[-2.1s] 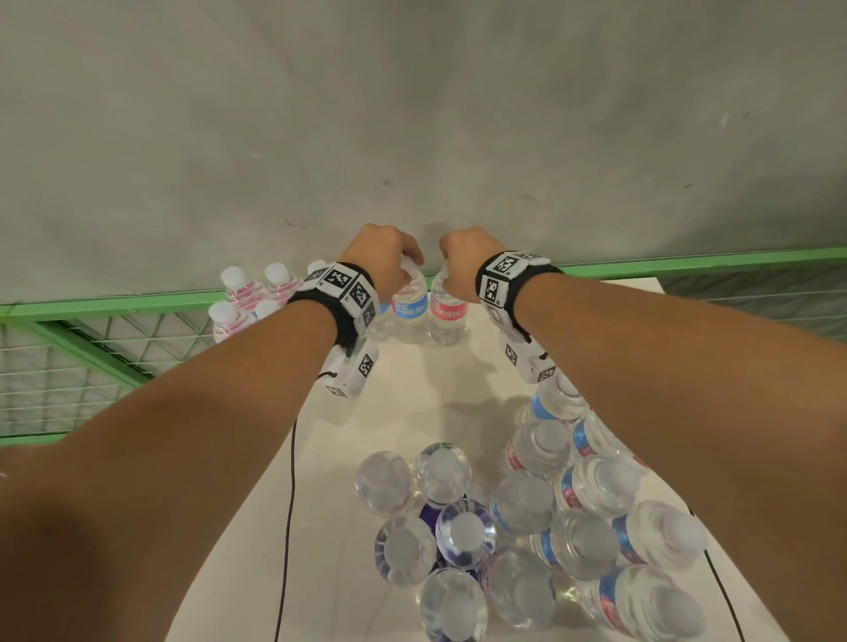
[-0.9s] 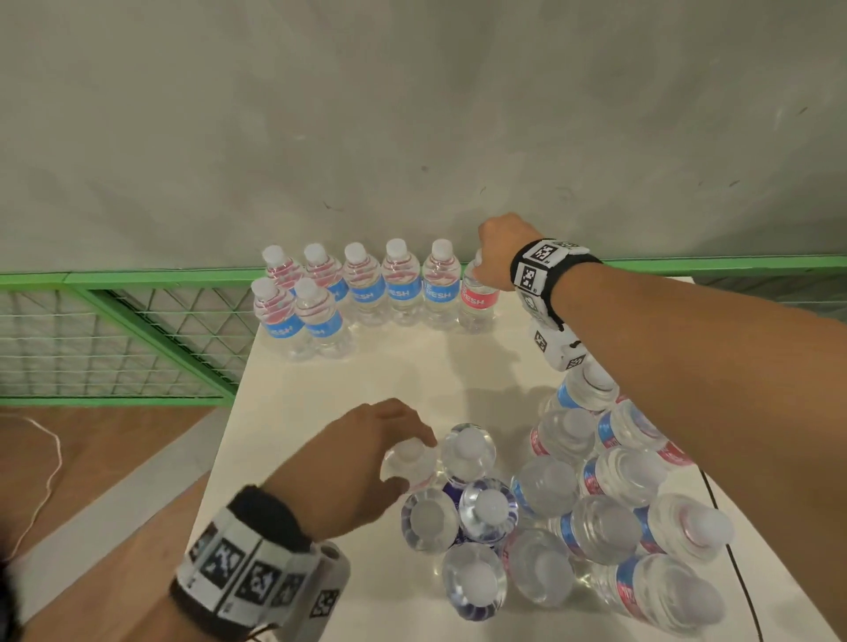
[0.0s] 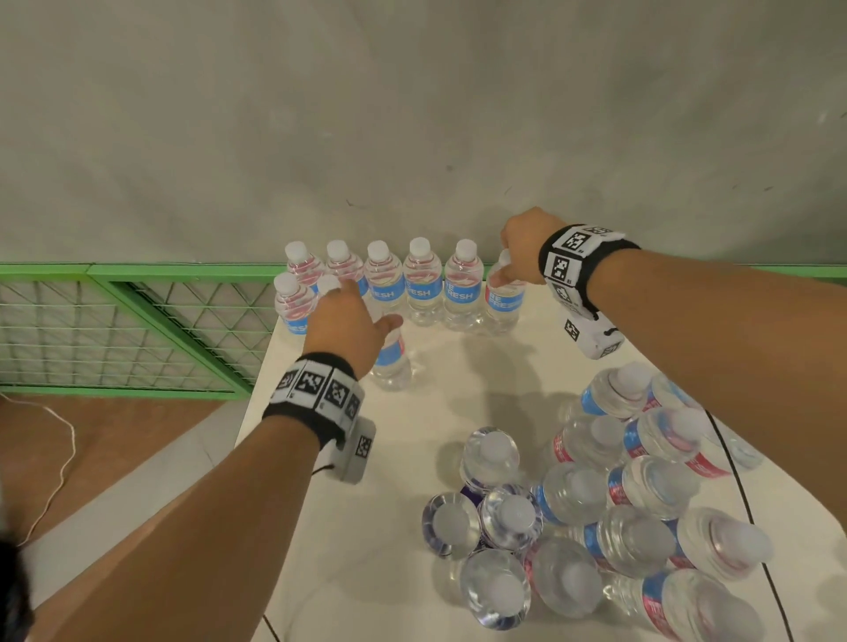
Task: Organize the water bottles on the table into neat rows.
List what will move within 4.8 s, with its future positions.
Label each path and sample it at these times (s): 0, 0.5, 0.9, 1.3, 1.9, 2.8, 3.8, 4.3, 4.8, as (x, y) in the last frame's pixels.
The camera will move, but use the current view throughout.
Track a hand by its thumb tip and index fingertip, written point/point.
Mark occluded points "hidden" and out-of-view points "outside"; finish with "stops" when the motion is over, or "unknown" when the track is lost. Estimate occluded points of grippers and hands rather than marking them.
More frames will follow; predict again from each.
clear water bottle with blue and pink label: (503, 294) (501, 292) (500, 293) (499, 290) (503, 265) stops
clear water bottle with blue and pink label: (388, 351) (383, 336) (389, 326) (384, 318) (381, 310) stops
clear water bottle with blue and pink label: (451, 526) (451, 526) (451, 526) (451, 526) (451, 526) (407, 561) (397, 381) (422, 338) (421, 326)
clear water bottle with blue and pink label: (565, 576) (565, 576) (565, 576) (565, 576) (565, 576) (596, 634) (456, 363) (459, 329) (458, 327)
left hand: (400, 314)/(357, 299) (367, 323)/(392, 299) (381, 310)/(386, 285) (377, 297)/(379, 276) (439, 473)/(463, 415) (401, 574)/(405, 542) (394, 377)/(398, 350) (418, 329)/(425, 298) (404, 311)/(434, 266)
right hand: (486, 283)/(519, 262) (505, 290)/(509, 262) (505, 289)/(512, 263) (507, 285)/(515, 262) (571, 387)/(574, 343) outside/(614, 591) (459, 350)/(457, 341) (471, 300)/(457, 295) (474, 291)/(464, 287)

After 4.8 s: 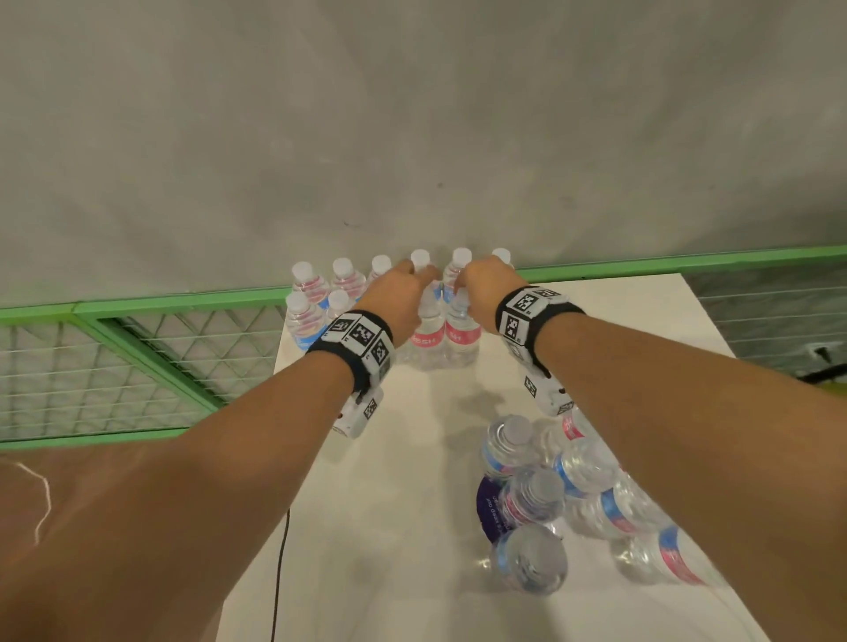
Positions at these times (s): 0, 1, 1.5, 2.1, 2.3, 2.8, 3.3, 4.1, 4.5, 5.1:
left hand: (413, 318)/(436, 274) (431, 297)/(425, 281) (411, 305)/(430, 282) unknown

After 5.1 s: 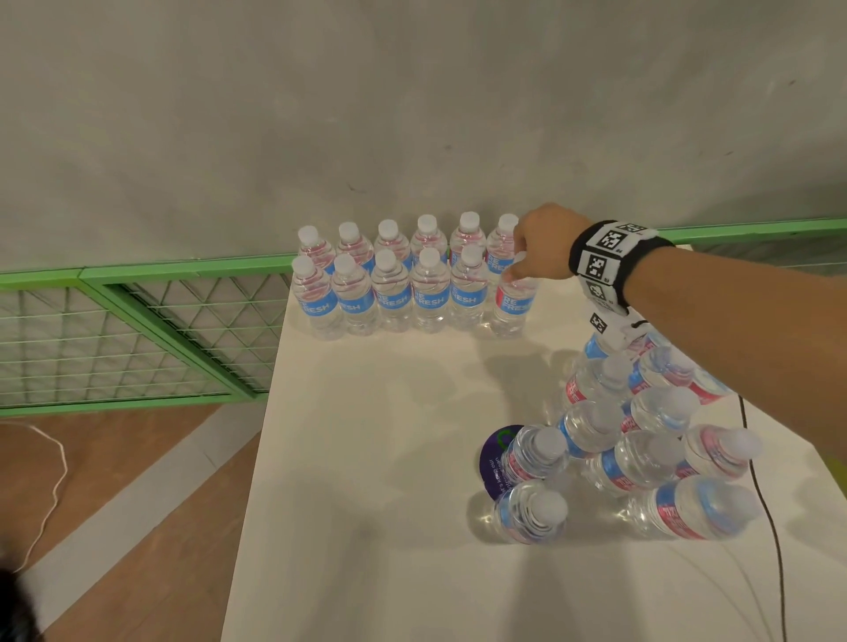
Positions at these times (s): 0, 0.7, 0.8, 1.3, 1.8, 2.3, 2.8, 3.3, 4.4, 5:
clear water bottle with blue and pink label: (633, 462) (633, 462) (633, 462) (633, 462) (660, 472) (665, 587) (429, 628) (293, 473) (310, 334) (311, 340)
clear water bottle with blue and pink label: (691, 508) (691, 508) (691, 508) (691, 508) (733, 529) (758, 620) outside (340, 474) (345, 332) (347, 334)

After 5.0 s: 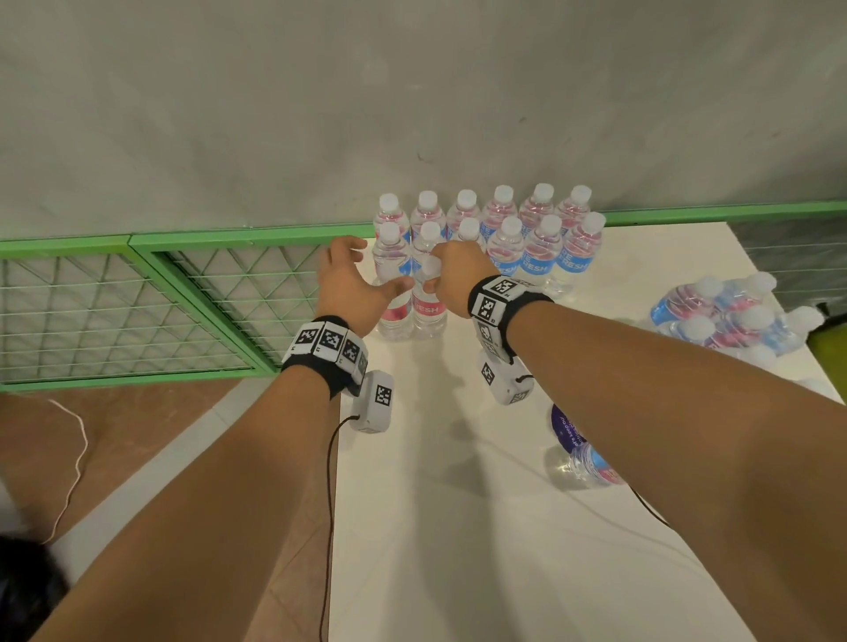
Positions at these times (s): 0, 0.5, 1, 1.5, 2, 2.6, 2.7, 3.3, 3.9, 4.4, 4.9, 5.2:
clear water bottle with blue and pink label: (582, 466) (582, 466) (582, 466) (582, 466) (582, 466) (582, 466) (582, 466) (582, 466) (602, 436) (570, 485) (437, 410) (457, 343)
clear water bottle with blue and pink label: (768, 408) (768, 408) (768, 408) (768, 408) (768, 408) (768, 408) (768, 408) (768, 408) (776, 398) (704, 503) (531, 405) (510, 333)
left hand: (409, 280)/(367, 249) (396, 295)/(391, 264) (400, 284)/(382, 271) (402, 286)/(385, 272) (400, 288)/(384, 271) (399, 288)/(385, 270) (399, 288)/(384, 270) (586, 467)/(603, 456) (677, 460)/(665, 417) (643, 506)/(625, 462) (474, 418)/(462, 380) (484, 345)/(476, 314)
right hand: (429, 283)/(437, 270) (428, 281)/(436, 270) (429, 284)/(438, 271) (412, 289)/(431, 256) (435, 300)/(427, 265) (435, 293)/(432, 255) (435, 295)/(435, 249) (721, 505)/(712, 480) (810, 412)/(816, 359) (747, 527)/(723, 482) (547, 412)/(529, 387) (530, 333)/(513, 311)

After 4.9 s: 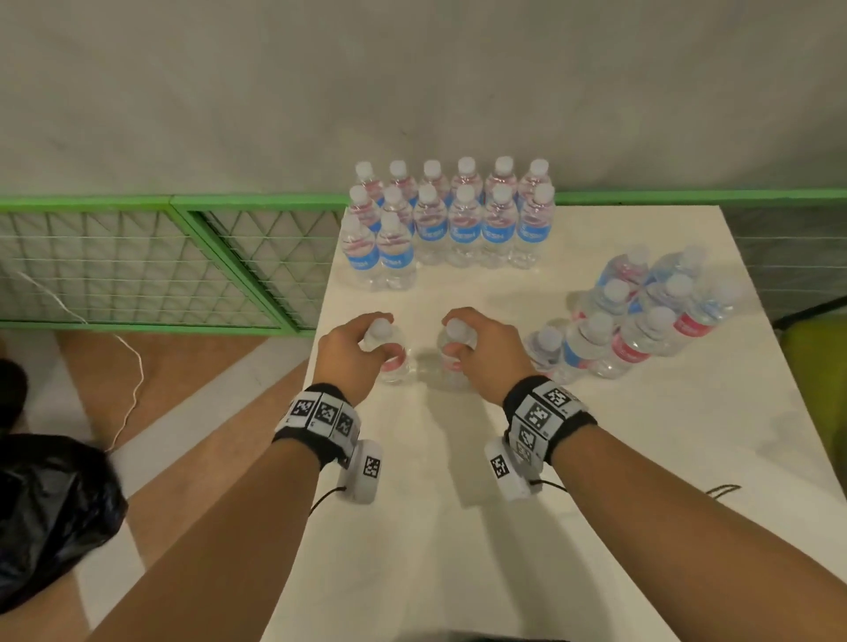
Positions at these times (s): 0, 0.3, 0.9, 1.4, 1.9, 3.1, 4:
clear water bottle with blue and pink label: (385, 349) (413, 296) (442, 253) (431, 266) (432, 257) (429, 247) (429, 247)
clear water bottle with blue and pink label: (457, 348) (448, 283) (462, 254) (462, 255) (463, 256) hidden hidden
left hand: (397, 348)/(392, 317) (420, 292)/(418, 265) (446, 249)/(433, 227) (445, 231)/(419, 232) (442, 234)/(428, 219) unknown
right hand: (456, 347)/(444, 325) (458, 283)/(447, 264) (457, 245)/(462, 225) stops

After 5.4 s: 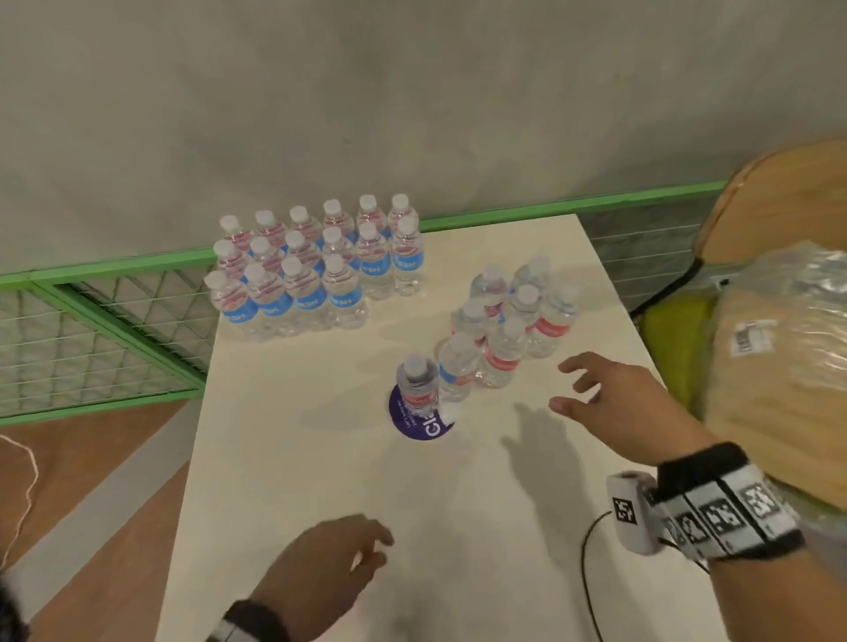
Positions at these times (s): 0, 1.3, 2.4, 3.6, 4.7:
clear water bottle with blue and pink label: (457, 367) (371, 475) (392, 305) (384, 292) (383, 293)
clear water bottle with blue and pink label: (503, 352) (432, 472) (422, 294) stops

